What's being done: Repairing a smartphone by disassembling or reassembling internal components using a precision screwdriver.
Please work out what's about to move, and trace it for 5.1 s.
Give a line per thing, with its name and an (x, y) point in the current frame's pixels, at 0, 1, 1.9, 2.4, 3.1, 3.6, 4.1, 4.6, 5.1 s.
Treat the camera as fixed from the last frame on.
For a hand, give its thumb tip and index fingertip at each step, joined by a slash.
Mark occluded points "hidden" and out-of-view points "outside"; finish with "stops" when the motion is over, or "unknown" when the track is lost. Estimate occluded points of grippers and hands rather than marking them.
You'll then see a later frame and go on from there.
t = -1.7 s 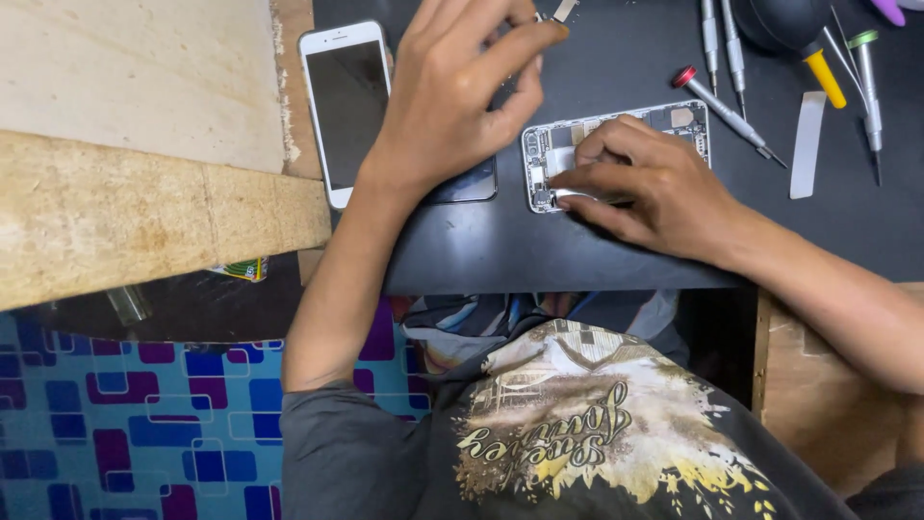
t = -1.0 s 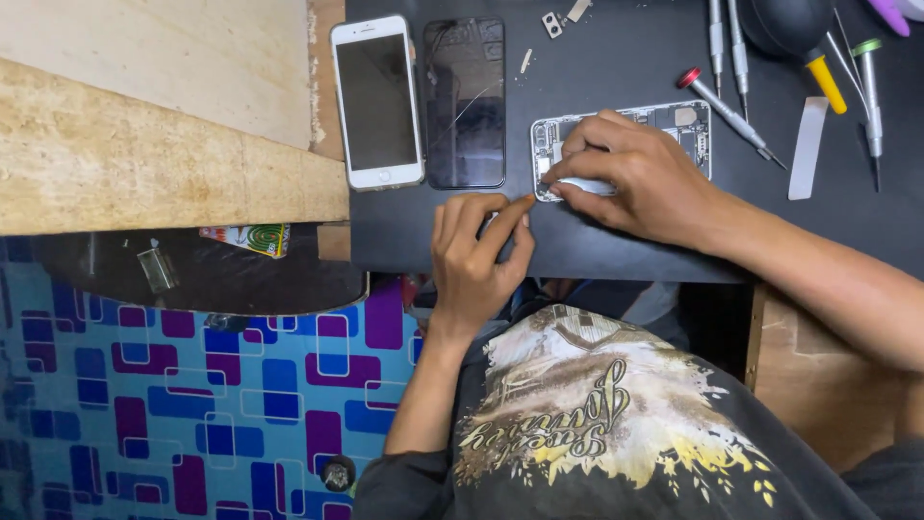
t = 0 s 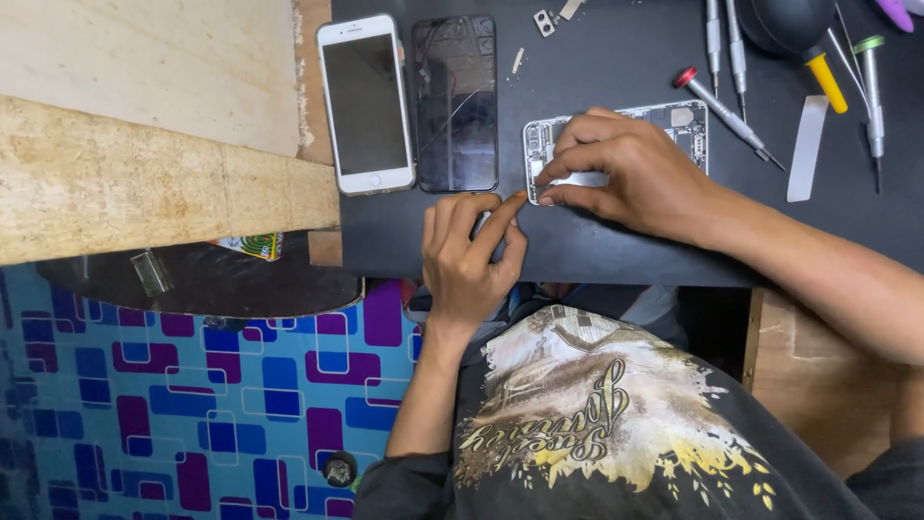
red-capped precision screwdriver: (729, 117) (729, 117) (729, 117) (740, 114) (563, 105) (543, 92) (547, 85) (570, 70) outside
left hand: (504, 215)/(522, 199) (511, 220)/(529, 201) (531, 222)/(539, 196) (535, 222)/(539, 194) (540, 223)/(538, 195) (537, 219)/(537, 196) (536, 218)/(535, 197) (539, 219)/(540, 191) (533, 214)/(538, 190)
right hand: (544, 197)/(546, 184) (548, 191)/(551, 191) (647, 144)/(646, 117) (735, 127)/(742, 112) (560, 132)/(597, 18) (546, 142)/(582, 36) (546, 142)/(582, 33) (559, 120)/(617, 9) (543, 20)/outside

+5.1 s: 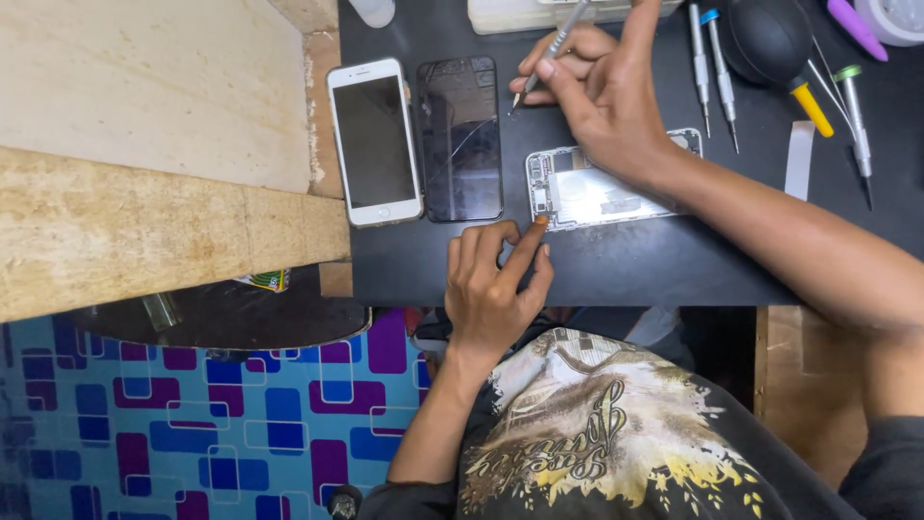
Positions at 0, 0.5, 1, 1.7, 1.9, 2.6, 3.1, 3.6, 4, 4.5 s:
red-capped precision screwdriver: (552, 51) (543, 53) (546, 49) (621, 40) (615, 47) (615, 46) (613, 48) (636, 45) (638, 175) (642, 195)
right hand: (542, 64)/outside (533, 65)/outside (535, 62)/(582, 5) (596, 59)/outside (593, 62)/outside (593, 58)/outside (595, 57)/outside (615, 56)/outside (623, 192)/(647, 171) (605, 207)/(608, 195)

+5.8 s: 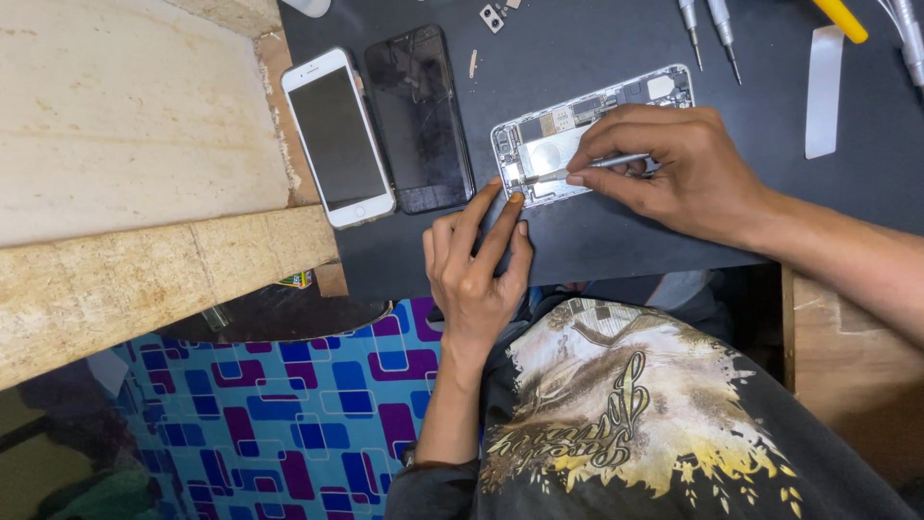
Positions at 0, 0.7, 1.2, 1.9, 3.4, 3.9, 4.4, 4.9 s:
red-capped precision screwdriver: (603, 165) (581, 169) (595, 166) (612, 151) (481, 17) (477, 24) outside (550, 0)
right hand: (570, 183)/(569, 167) (564, 184)/(568, 163) (559, 182)/(581, 164) (589, 178)/(585, 149) (473, 37)/outside (471, 43)/outside (535, 11)/outside (535, 16)/outside

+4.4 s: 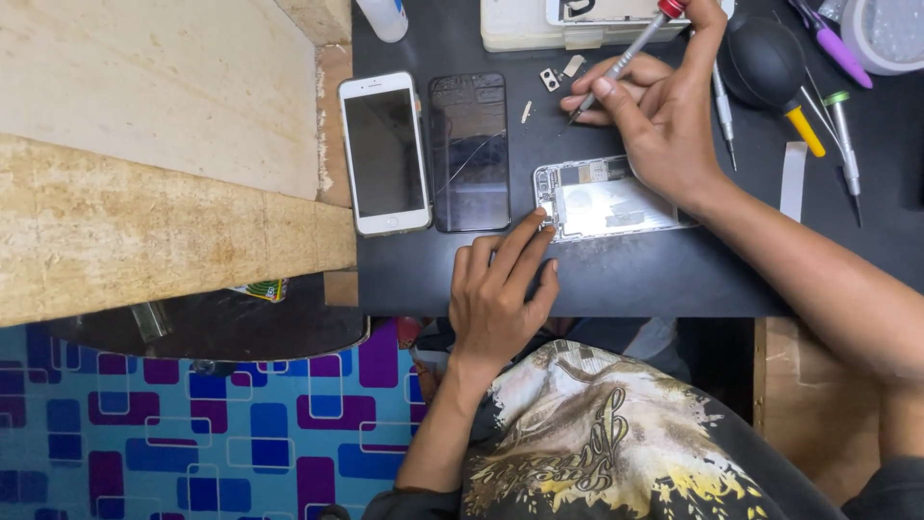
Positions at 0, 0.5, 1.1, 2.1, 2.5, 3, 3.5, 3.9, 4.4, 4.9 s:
red-capped precision screwdriver: (618, 68) (617, 76) (620, 76) (614, 199) (607, 206) (605, 198) (609, 192) (595, 194) stops
left hand: (550, 256)/(552, 230) (549, 256)/(552, 230) (550, 257)/(552, 231) (568, 272)/(557, 228) (565, 268)/(554, 230) (558, 267)/(547, 224) (572, 272)/(548, 226) (602, 306)/(548, 240) (598, 299)/(548, 239) (591, 294)/(549, 240)
right hand: (598, 82)/(667, 4) (598, 86)/(660, 16) (603, 86)/(667, 17) (593, 216)/(654, 158) (585, 222)/(643, 169) (583, 210)/(641, 157) (588, 208)/(645, 154) (576, 210)/(626, 163) stops

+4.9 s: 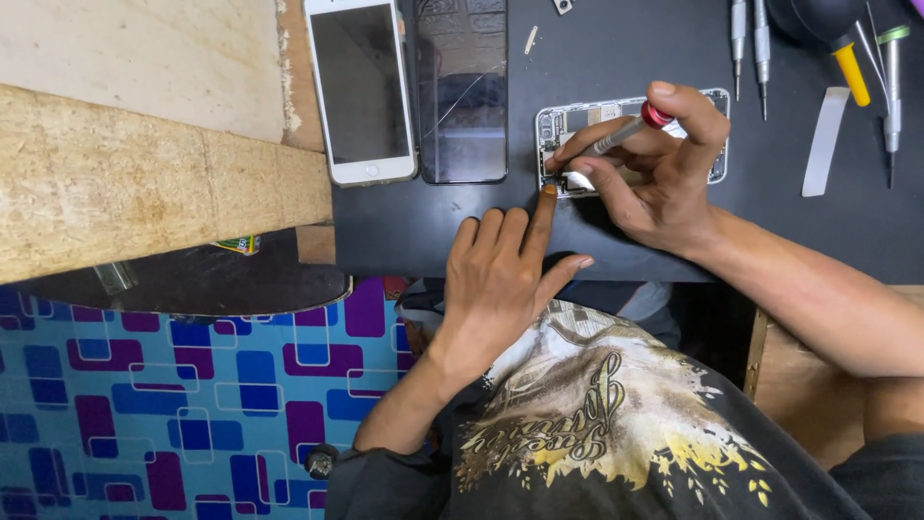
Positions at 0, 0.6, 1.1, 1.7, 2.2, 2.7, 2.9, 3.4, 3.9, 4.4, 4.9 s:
red-capped precision screwdriver: (606, 144) (601, 148) (583, 160) (567, 176) (565, 179) (592, 151) (684, 50) (627, 22) (605, 1) (594, 4) (601, 6)
left hand: (591, 256)/(548, 195) (590, 254)/(548, 195) (586, 254)/(544, 196) (583, 255)/(546, 203) (585, 255)/(547, 202) (584, 252)/(547, 193) (584, 254)/(550, 194) (577, 241)/(550, 184) (573, 229)/(550, 183) (567, 224)/(547, 183) (566, 223)/(547, 184)
right hand: (582, 162)/(650, 103) (575, 162)/(640, 108) (567, 177)/(610, 125) (547, 184)/(575, 159) (540, 183)/(563, 154) (569, 160)/(628, 111) (644, 69)/outside (612, 25)/outside (590, 10)/outside (574, 18)/outside (581, 20)/outside

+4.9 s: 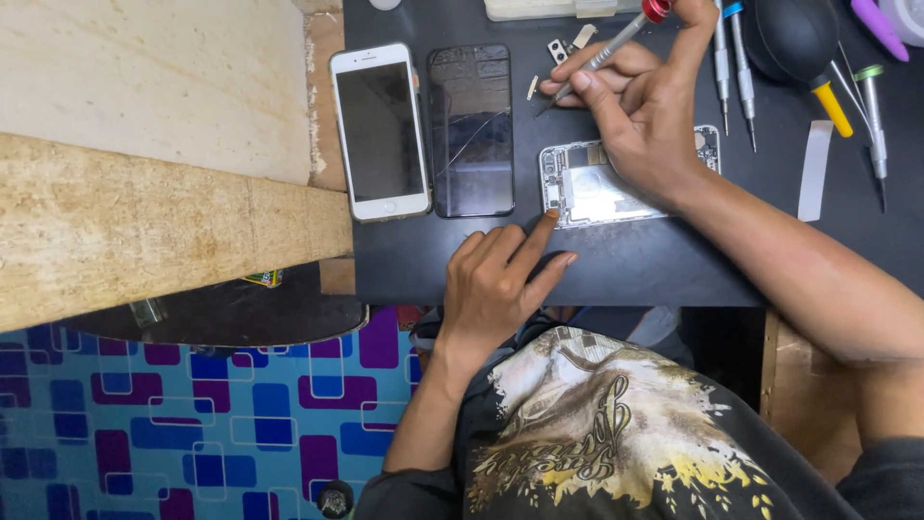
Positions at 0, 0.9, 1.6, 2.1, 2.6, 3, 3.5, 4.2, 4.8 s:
red-capped precision screwdriver: (595, 62) (596, 64) (618, 155) (617, 180) (611, 183) (593, 201) (574, 213) (578, 220) (592, 202)
right hand: (578, 73)/(644, 8) (581, 79)/(643, 5) (601, 179)/(659, 100) (597, 196)/(651, 144) (595, 199)/(644, 145) (572, 209)/(607, 159) (560, 223)/(565, 192) (560, 233)/(579, 213) (564, 213)/(596, 168)

